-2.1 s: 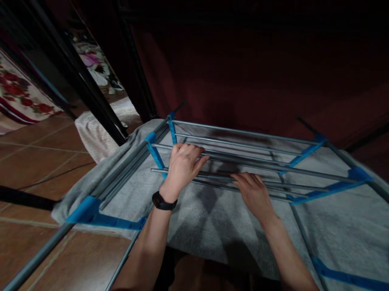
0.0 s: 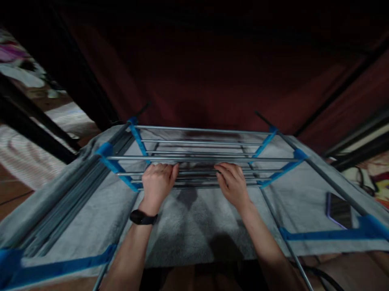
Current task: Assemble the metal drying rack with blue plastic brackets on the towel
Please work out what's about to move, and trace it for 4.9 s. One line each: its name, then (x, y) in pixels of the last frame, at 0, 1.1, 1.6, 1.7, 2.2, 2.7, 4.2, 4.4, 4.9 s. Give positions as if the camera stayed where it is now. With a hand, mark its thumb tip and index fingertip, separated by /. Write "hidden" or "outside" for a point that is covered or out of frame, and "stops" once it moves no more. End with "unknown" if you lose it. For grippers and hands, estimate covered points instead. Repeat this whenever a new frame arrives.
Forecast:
silver metal rod: (198, 172) (209, 171) (208, 170) (208, 171) (207, 171) (206, 172) (200, 176) stops
left hand: (178, 168)/(171, 175) (177, 166)/(170, 172) (184, 173)/(175, 170) (184, 173)/(175, 171) (184, 173)/(174, 173) (184, 173)/(175, 172) (189, 176)/(179, 175) (184, 175)/(176, 176) (89, 170)/(111, 169)
right hand: (218, 176)/(213, 168) (226, 171)/(224, 172) (263, 170)/(253, 175) (281, 172)/(268, 177) (286, 177)/(293, 169) (283, 177)/(291, 168) (226, 176)/(224, 169) (220, 176)/(218, 169) (220, 175)/(218, 169)

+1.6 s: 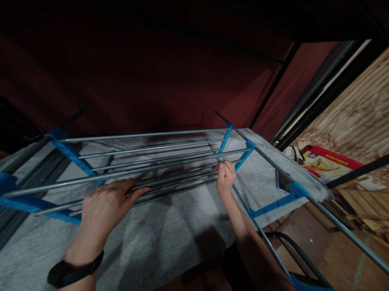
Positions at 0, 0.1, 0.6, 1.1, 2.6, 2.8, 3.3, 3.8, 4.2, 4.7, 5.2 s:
metal drying rack with blue brackets: (175, 156) (175, 156) (176, 156) (175, 157) (156, 162) (156, 162) (160, 162) (161, 162) (162, 161) (158, 163) (157, 162)
silver metal rod: (172, 178) (173, 178) (172, 178) (172, 179) (169, 183) (171, 182) (173, 182) (174, 180) (171, 181) (166, 182) (165, 181)
left hand: (144, 188)/(133, 186) (144, 188)/(133, 187) (144, 188)/(132, 190) (144, 188)/(134, 189) (149, 190)/(138, 192) (141, 191)/(132, 194) outside/(18, 213) unknown
right hand: (223, 165)/(217, 171) (238, 164)/(229, 170) (244, 166)/(248, 158) (242, 167)/(247, 157) (192, 179)/(189, 173) (187, 180)/(184, 173) (187, 179)/(184, 173) (187, 179)/(184, 174) (177, 186)/(171, 177) (109, 208)/(93, 199) (43, 217)/(42, 205)

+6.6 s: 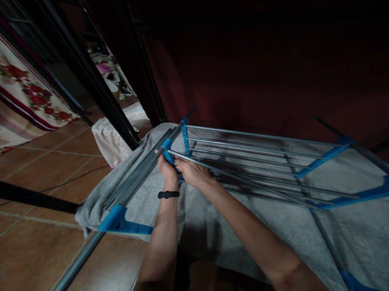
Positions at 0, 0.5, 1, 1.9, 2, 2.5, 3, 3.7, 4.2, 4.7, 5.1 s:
metal drying rack with blue brackets: (241, 158) (241, 158) (242, 159) (248, 165) (247, 165) (249, 165) (276, 158) stops
silver metal rod: (243, 179) (243, 179) (243, 179) (243, 179) (243, 179) (243, 179) (245, 200) (259, 201) (280, 186) (283, 180) (280, 179)
left hand: (157, 151)/(167, 159) (159, 152)/(168, 157) (160, 153)/(172, 157) (163, 164)/(165, 159) (165, 164)/(166, 160) (173, 165)/(165, 162) (194, 172)/(195, 172) (254, 204)/(254, 194) (262, 189)/(262, 178) (256, 184)/(256, 175) (256, 182)/(252, 173)
right hand: (177, 168)/(173, 162) (176, 168)/(174, 164) (177, 166)/(176, 165) (211, 204)/(201, 190) (215, 210)/(210, 194) (246, 209)/(245, 203) (249, 207)/(245, 200) (261, 210)/(257, 214) (320, 184)/(317, 180) (341, 177)/(332, 177) (343, 176)/(337, 176)

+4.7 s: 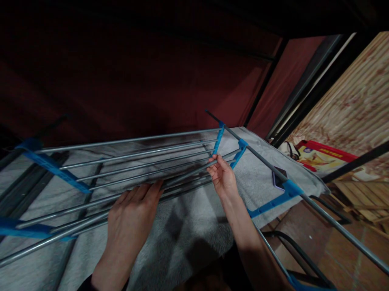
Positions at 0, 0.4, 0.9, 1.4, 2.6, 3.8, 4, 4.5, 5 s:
metal drying rack with blue brackets: (165, 161) (165, 161) (165, 161) (165, 161) (163, 163) (124, 174) stops
silver metal rod: (170, 182) (168, 182) (168, 181) (167, 180) (161, 177) (140, 186) (139, 184) (145, 180) (148, 176)
left hand: (160, 194)/(161, 183) (158, 193)/(157, 183) (158, 193)/(157, 183) (157, 191)/(157, 181) (155, 183)/(157, 174) (151, 185)/(157, 173) (152, 186)/(156, 174) (150, 184)/(151, 171) (114, 192)/(118, 172)
right hand: (218, 156)/(215, 158) (219, 155)/(216, 156) (220, 154)/(217, 156) (220, 154)/(217, 156) (239, 160)/(245, 147) (233, 168)/(239, 161) (218, 168)/(220, 165) (198, 166)/(195, 164) (196, 166)/(196, 165)

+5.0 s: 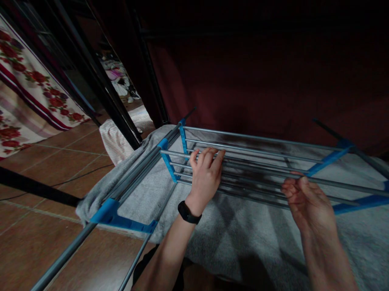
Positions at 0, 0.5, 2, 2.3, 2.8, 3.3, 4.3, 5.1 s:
left hand: (218, 166)/(226, 153) (164, 159)/(161, 160) (169, 148)/(164, 140) (170, 146)/(170, 145) (172, 147)/(169, 145) (173, 147)/(168, 141) stops

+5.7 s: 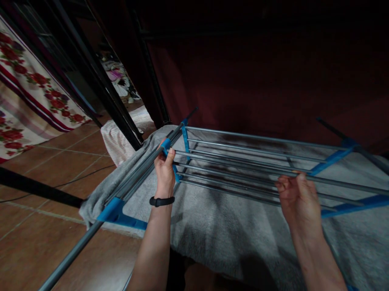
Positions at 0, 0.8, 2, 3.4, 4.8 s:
metal drying rack with blue brackets: (242, 158) (242, 159) (242, 158) (239, 157) (265, 155)
silver metal rod: (243, 163) (243, 163) (244, 162) (241, 160) (262, 160)
left hand: (174, 150)/(170, 141) (173, 151)/(166, 141) (171, 151)/(167, 143) (168, 151)/(166, 143) (217, 172)/(214, 157)
right hand: (299, 176)/(297, 174) (289, 176)/(290, 172) (270, 182)/(268, 168) (253, 170)/(248, 167) (301, 185)/(301, 168)

